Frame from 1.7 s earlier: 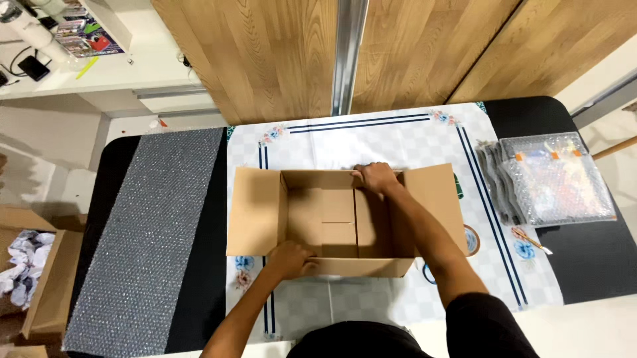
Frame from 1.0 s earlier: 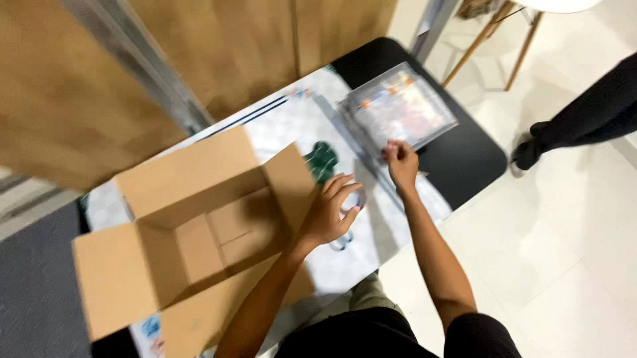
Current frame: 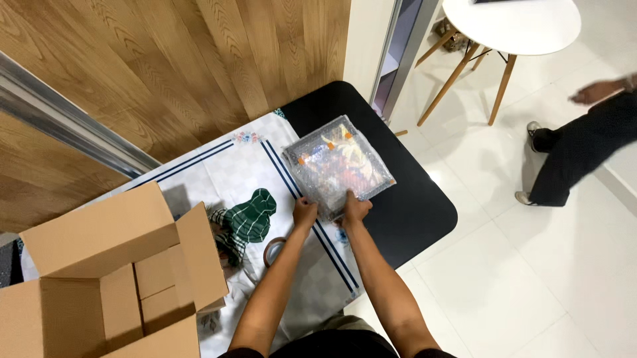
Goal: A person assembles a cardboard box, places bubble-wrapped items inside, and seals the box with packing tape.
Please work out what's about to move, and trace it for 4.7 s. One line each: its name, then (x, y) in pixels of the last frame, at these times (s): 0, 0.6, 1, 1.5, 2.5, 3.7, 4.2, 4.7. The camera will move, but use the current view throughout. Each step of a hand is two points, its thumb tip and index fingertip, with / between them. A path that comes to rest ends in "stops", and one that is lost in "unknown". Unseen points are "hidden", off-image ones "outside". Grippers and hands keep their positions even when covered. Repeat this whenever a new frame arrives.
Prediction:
bubble-wrapped colorful pictures: (339, 164) (340, 162) (354, 179) (366, 185) (200, 252) (119, 293) (121, 289) (136, 287)
left hand: (317, 204)/(306, 198) (319, 201)/(311, 199) (305, 187)/(296, 190) (323, 171)/(311, 172) (104, 302)/(81, 248) (35, 320)/(53, 320) (71, 312)/(70, 297) (98, 306)/(75, 295)
right hand: (346, 187)/(362, 199) (349, 178)/(354, 192) (373, 185)/(373, 192) (389, 196)/(389, 197) (263, 233)/(265, 221) (164, 262)/(179, 262) (152, 276)/(175, 259) (173, 271)/(188, 241)

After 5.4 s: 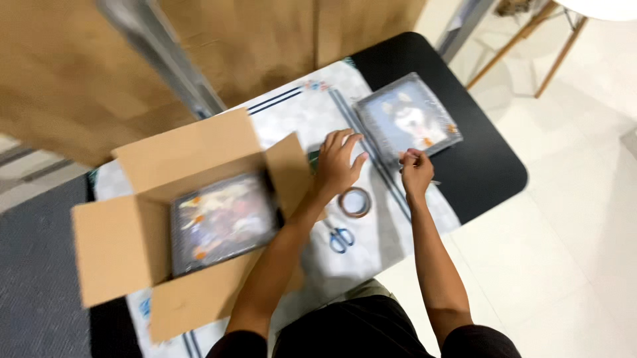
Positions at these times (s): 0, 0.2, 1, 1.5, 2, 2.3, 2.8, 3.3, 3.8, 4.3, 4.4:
bubble-wrapped husky pictures: (409, 119) (409, 119) (414, 123) (414, 122) (392, 114) (273, 173) (180, 267) (194, 241) (167, 260) (175, 256) (152, 255)
left hand: (367, 156)/(362, 136) (393, 153)/(390, 138) (376, 111)/(360, 103) (376, 111)/(351, 120) (341, 101)/(323, 124) (210, 166)/(210, 184) (149, 261)/(157, 273) (158, 240)/(169, 250) (192, 277)/(184, 257) (195, 266)/(190, 249) (173, 272)/(155, 256)
right hand: (410, 155)/(407, 152) (422, 163)/(423, 163) (415, 155)/(420, 169) (427, 142)/(428, 154) (423, 125)/(424, 127) (324, 155)/(332, 153) (242, 225)/(255, 222) (252, 202)/(272, 195) (240, 261)/(237, 232) (238, 253)/(245, 221) (263, 229)/(278, 203)

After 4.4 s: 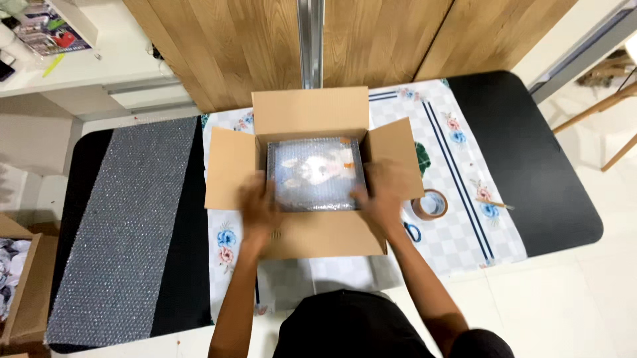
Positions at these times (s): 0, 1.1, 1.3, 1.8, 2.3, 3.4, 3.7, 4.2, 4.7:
cardboard box: (314, 174) (314, 164) (313, 165) (315, 165) (314, 159) (308, 174) (316, 175) (321, 171) (312, 174)
green checked cloth: (421, 158) (421, 158) (421, 158) (421, 158) (421, 158) (393, 157) (342, 156) (275, 156) (332, 170)
left hand: (274, 198)/(266, 180) (252, 214)/(257, 211) (250, 192)/(238, 181) (269, 197)/(267, 181) (263, 190)/(265, 180) (303, 173)/(295, 165) (307, 182)/(300, 169) (264, 173)/(256, 161) (255, 178)/(253, 161)
right hand: (363, 183)/(385, 164) (373, 215)/(362, 198) (367, 191)/(380, 163) (273, 216)/(274, 189) (344, 107)/(373, 95) (398, 162)/(403, 160) (353, 168)/(353, 153) (284, 164)/(281, 156) (341, 189)/(346, 178)

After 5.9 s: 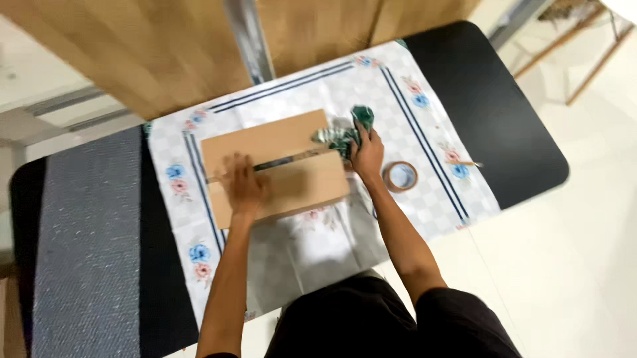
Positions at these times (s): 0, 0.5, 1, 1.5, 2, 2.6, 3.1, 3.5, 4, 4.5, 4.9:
roll of brown packing tape: (400, 176) (400, 175) (409, 150) (379, 152) (376, 176) (355, 149) (356, 152) (359, 148) (352, 157) (348, 159) (338, 165)
left hand: (259, 176)/(248, 155) (374, 164)/(361, 140) (396, 164)/(399, 148) (379, 181)/(370, 151) (336, 199)/(328, 181) (357, 176)/(342, 165) (368, 183)/(352, 172) (372, 179)/(331, 138) (367, 187)/(349, 167) (358, 184)/(334, 165) (358, 188)/(337, 176)
right hand: (353, 139)/(356, 119) (395, 189)/(395, 184) (405, 176)/(406, 164) (393, 168)/(410, 157) (391, 176)/(385, 164) (369, 174)/(385, 144) (375, 173)/(373, 166) (377, 169)/(382, 154) (372, 175)/(378, 161) (368, 174)/(368, 164) (358, 173)/(357, 166)

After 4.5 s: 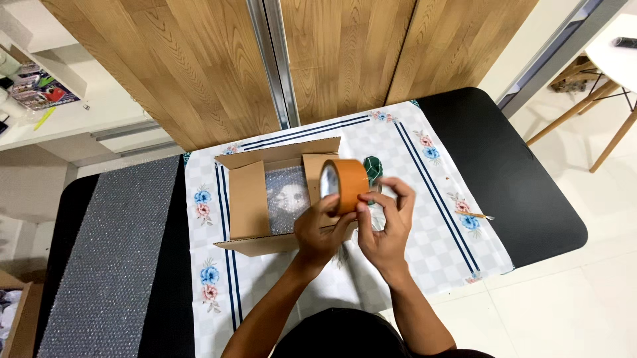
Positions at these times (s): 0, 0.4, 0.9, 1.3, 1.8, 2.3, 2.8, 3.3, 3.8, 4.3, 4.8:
roll of brown packing tape: (344, 186) (336, 191) (340, 186) (341, 188) (334, 191) (335, 187) (346, 186) (338, 191) (308, 207) (286, 193) (263, 190)
left hand: (357, 215)/(337, 195) (356, 219)/(338, 205) (356, 218)/(339, 208) (353, 219)/(337, 208) (355, 219)/(349, 209) (350, 217)/(340, 199) (344, 202)/(330, 173) (329, 187)/(327, 189) (256, 175)/(267, 180) (242, 211)/(248, 208) (221, 205)/(228, 203)
right hand: (362, 202)/(363, 194) (354, 201)/(354, 196) (360, 207)/(357, 207) (356, 206)/(354, 208) (352, 201)/(349, 204) (349, 200)/(356, 200) (352, 201)/(350, 197) (329, 217)/(339, 191) (305, 229)/(326, 181) (287, 211)/(286, 200) (267, 214)/(272, 178)

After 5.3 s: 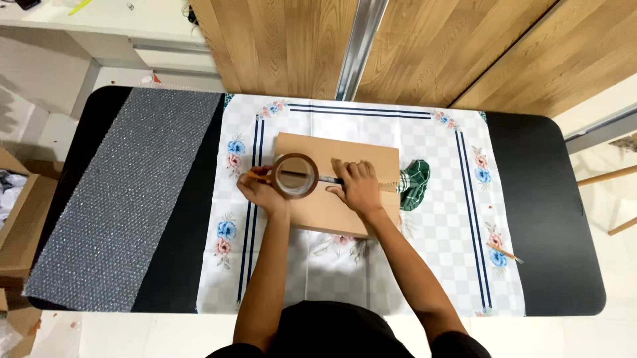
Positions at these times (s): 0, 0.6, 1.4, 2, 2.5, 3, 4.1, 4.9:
roll of brown packing tape: (295, 176) (309, 180) (312, 172) (311, 176) (310, 177) (308, 171) (392, 177) (419, 191)
left hand: (241, 177)/(250, 174) (262, 178)/(264, 178) (255, 165)/(252, 168) (261, 170)/(258, 174) (267, 170)/(260, 172) (271, 174)/(263, 152) (311, 192)/(294, 158) (311, 188)/(297, 158)
right hand: (324, 190)/(335, 160) (315, 196)/(321, 178) (313, 177)/(316, 158) (312, 178)/(320, 165) (310, 179)/(319, 165) (312, 181)/(317, 158) (400, 187)/(394, 162) (418, 199)/(403, 191)

